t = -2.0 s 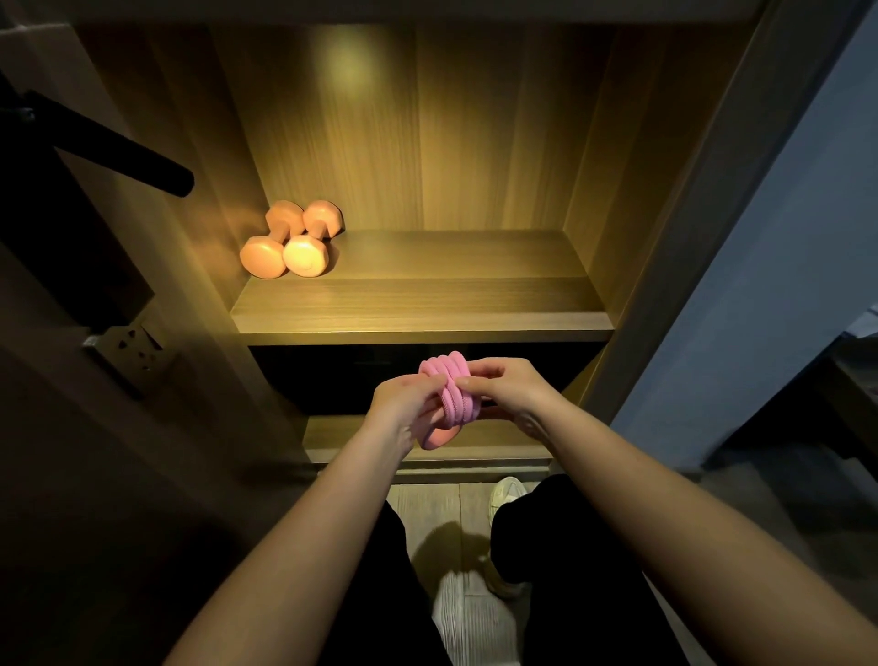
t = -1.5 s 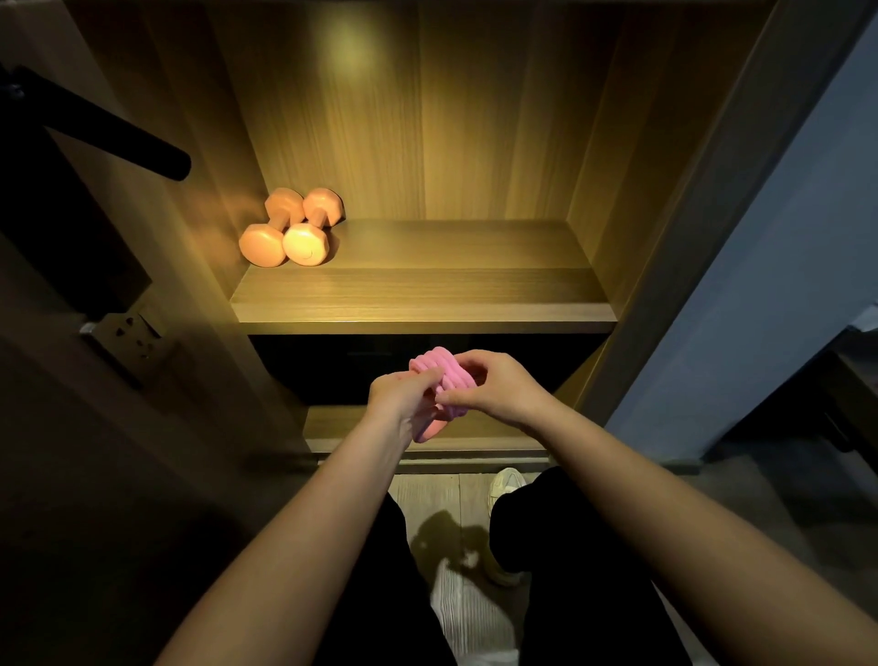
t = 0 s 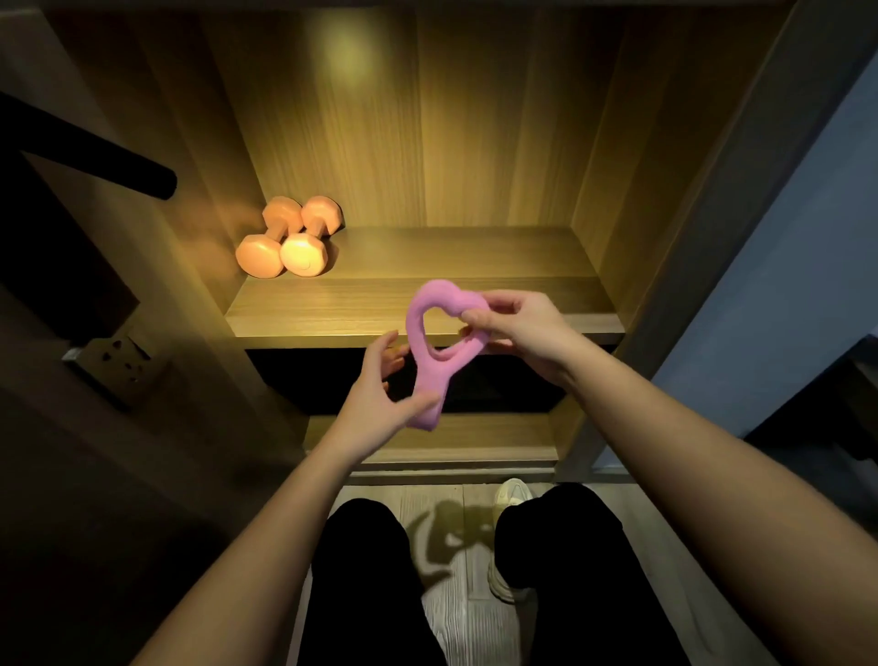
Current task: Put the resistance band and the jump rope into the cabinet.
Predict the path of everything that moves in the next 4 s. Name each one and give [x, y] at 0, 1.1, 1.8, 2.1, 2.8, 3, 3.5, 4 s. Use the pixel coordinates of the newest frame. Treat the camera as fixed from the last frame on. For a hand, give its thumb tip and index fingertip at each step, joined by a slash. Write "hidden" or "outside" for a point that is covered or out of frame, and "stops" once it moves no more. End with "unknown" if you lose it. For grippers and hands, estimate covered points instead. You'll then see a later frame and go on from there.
pink heart-handled stretch band: [438, 354] [361, 254] [351, 240] stops
left hand: [442, 394]/[398, 334] [352, 292]/[340, 275] [348, 269]/[336, 254] [347, 275]/[332, 258] [340, 273]/[326, 260] [336, 274]/[324, 257] [349, 270]/[326, 240] [366, 276]/[335, 247]
right hand: [464, 318]/[461, 304] [381, 228]/[387, 232] [364, 219]/[374, 224] [371, 220]/[386, 226] [378, 232]/[379, 229] [378, 232]/[379, 230] [377, 223]/[382, 226] [415, 260]/[419, 236]

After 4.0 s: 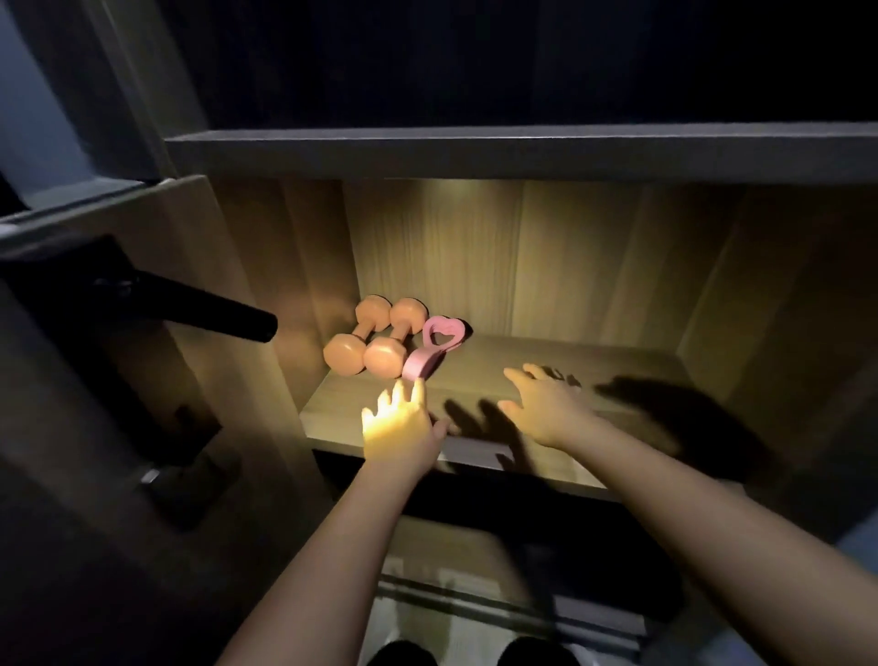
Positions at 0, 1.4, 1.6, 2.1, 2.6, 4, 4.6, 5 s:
left hand: [445, 410]/[417, 372] outside outside outside outside outside outside outside
right hand: [500, 397]/[507, 367] outside outside outside outside outside outside outside

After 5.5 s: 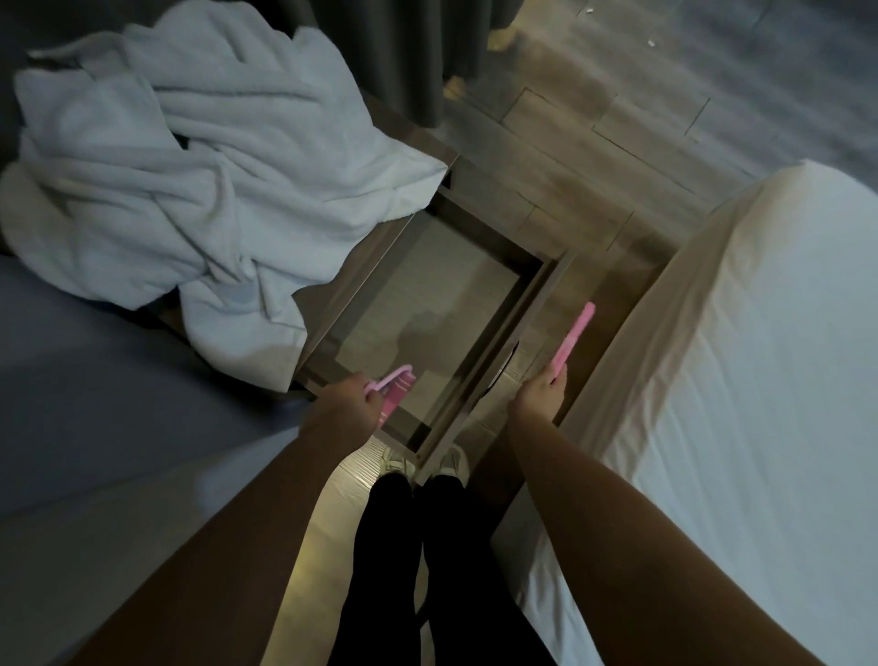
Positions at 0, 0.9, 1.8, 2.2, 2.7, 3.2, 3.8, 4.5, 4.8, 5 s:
flat pink looped resistance band: [571, 342] [459, 316] [390, 276] [396, 287] [419, 342] [309, 531] outside outside outside outside
pink figure-eight rope with handles: [392, 393] [332, 427] [351, 427] [330, 431] [303, 452] [292, 640] outside outside outside outside
wooden nightstand drawer: [436, 327] [411, 300] [375, 293] [375, 287] [375, 287] [375, 287] [375, 287] [375, 287] hidden hidden
left hand: [376, 385]/[374, 399] [318, 408]/[311, 423] [323, 412]/[316, 422] [304, 412]/[301, 424] [273, 449]/[275, 467] [240, 636]/[250, 659] outside outside outside outside
right hand: [552, 372]/[558, 367] [460, 313]/[435, 335] [385, 276]/[374, 297] [397, 280]/[378, 305] [432, 333]/[418, 362] [364, 509]/[350, 483] outside outside outside outside

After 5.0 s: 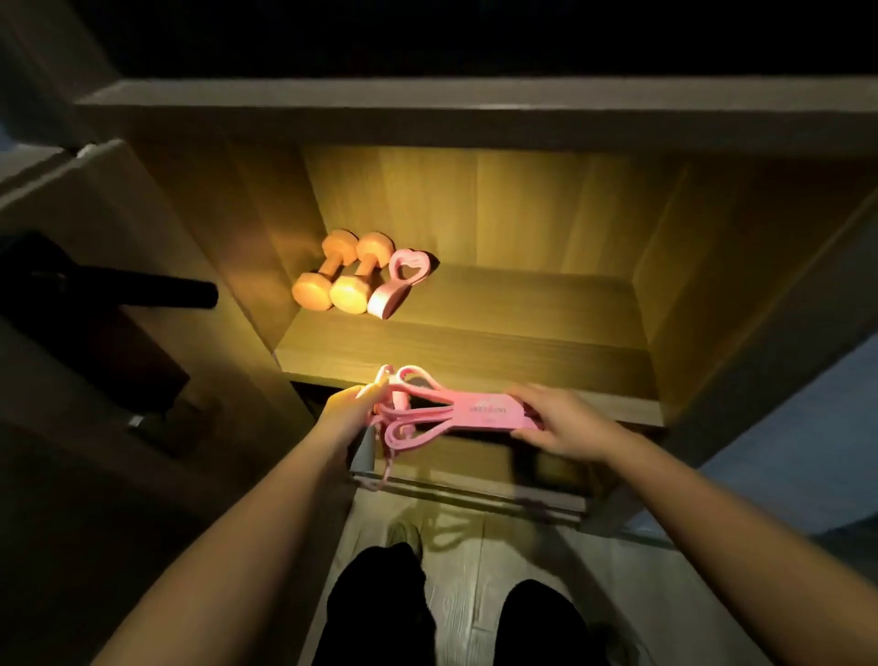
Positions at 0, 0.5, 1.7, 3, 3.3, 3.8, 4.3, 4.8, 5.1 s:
flat pink looped resistance band: [466, 411] [426, 394] [341, 339] [337, 344] stops
pink figure-eight rope with handles: [377, 428] [338, 470] [336, 432] [341, 430] [341, 435] [335, 441] [378, 514] [384, 483] [395, 460]
left hand: [394, 377]/[394, 402] [334, 439]/[345, 454] [323, 416]/[331, 427] [328, 415]/[334, 428] [327, 418]/[334, 431] [320, 421]/[331, 434] [338, 475]/[347, 487] [299, 451]/[302, 410] [286, 438]/[278, 404]
right hand: [510, 431]/[497, 393] [463, 425]/[458, 399] [364, 346]/[365, 333] [330, 349]/[311, 323] [347, 359]/[351, 327] [378, 399]/[386, 367] [443, 444]/[442, 450] [494, 440]/[489, 449] [512, 440]/[507, 446]

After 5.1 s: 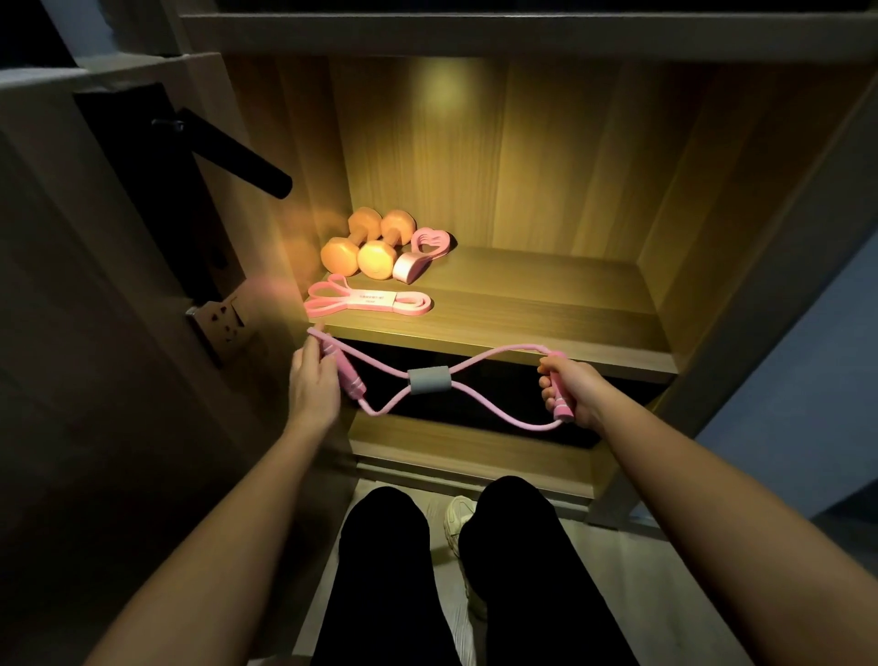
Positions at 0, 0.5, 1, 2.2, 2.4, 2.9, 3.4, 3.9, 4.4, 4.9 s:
pink figure-eight rope with handles: [429, 380] [455, 398] [453, 403] [443, 412] [455, 411] [444, 419] [437, 404] [449, 417] [456, 413] [458, 373]
left hand: [328, 349]/[319, 321] [346, 392]/[342, 365] [323, 379]/[322, 390] [393, 375]/[399, 382] [416, 376]/[419, 382] [364, 386]/[383, 385] [354, 394]/[343, 403] [424, 397]/[428, 401] [432, 401]/[437, 398] [418, 394]/[418, 372]
right hand: [540, 370]/[535, 375] [562, 373]/[561, 379] [556, 369]/[563, 377] [493, 373]/[494, 375] [471, 378]/[473, 378] [526, 384]/[509, 386] [546, 394]/[552, 409] [465, 393]/[459, 400] [454, 397]/[457, 394] [490, 346]/[475, 349]

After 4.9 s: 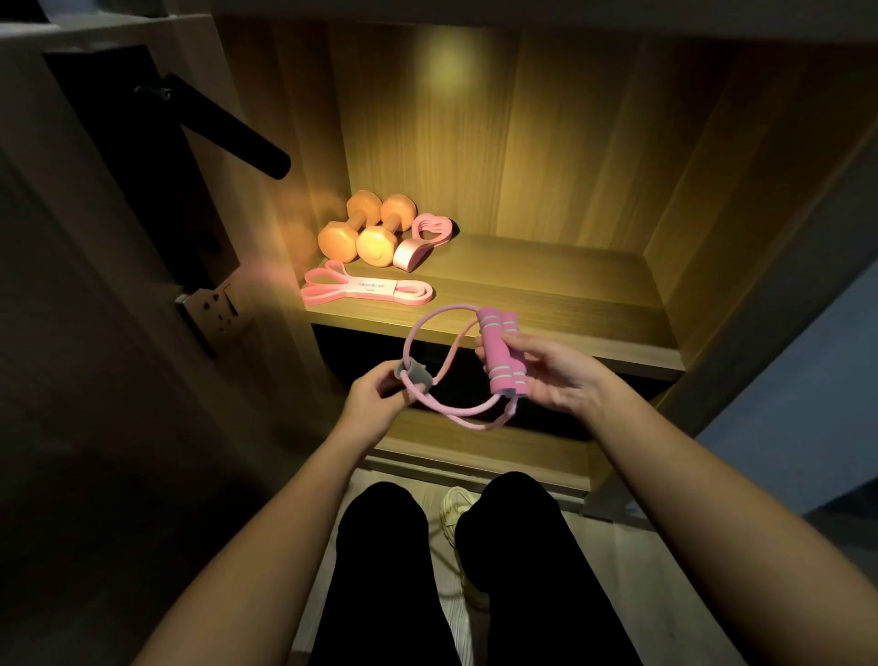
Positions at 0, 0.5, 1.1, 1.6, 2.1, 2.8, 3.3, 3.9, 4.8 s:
pink figure-eight rope with handles: [464, 368] [409, 297] [365, 273] [365, 271] [359, 275] [356, 272] stops
left hand: [421, 388]/[421, 366] [366, 286]/[364, 275] [323, 246]/[321, 235] [359, 261]/[352, 246] [360, 272]/[348, 262] [359, 279]/[352, 281] [399, 305]/[386, 282] [448, 373]/[432, 343] [516, 199]/[497, 187]
right hand: [499, 341]/[481, 343] [438, 289]/[437, 284] [373, 266]/[389, 266] [379, 280]/[385, 260] [371, 283]/[383, 260] [407, 299]/[409, 281] [467, 310]/[469, 280] [479, 369]/[487, 334] [561, 178]/[578, 163]

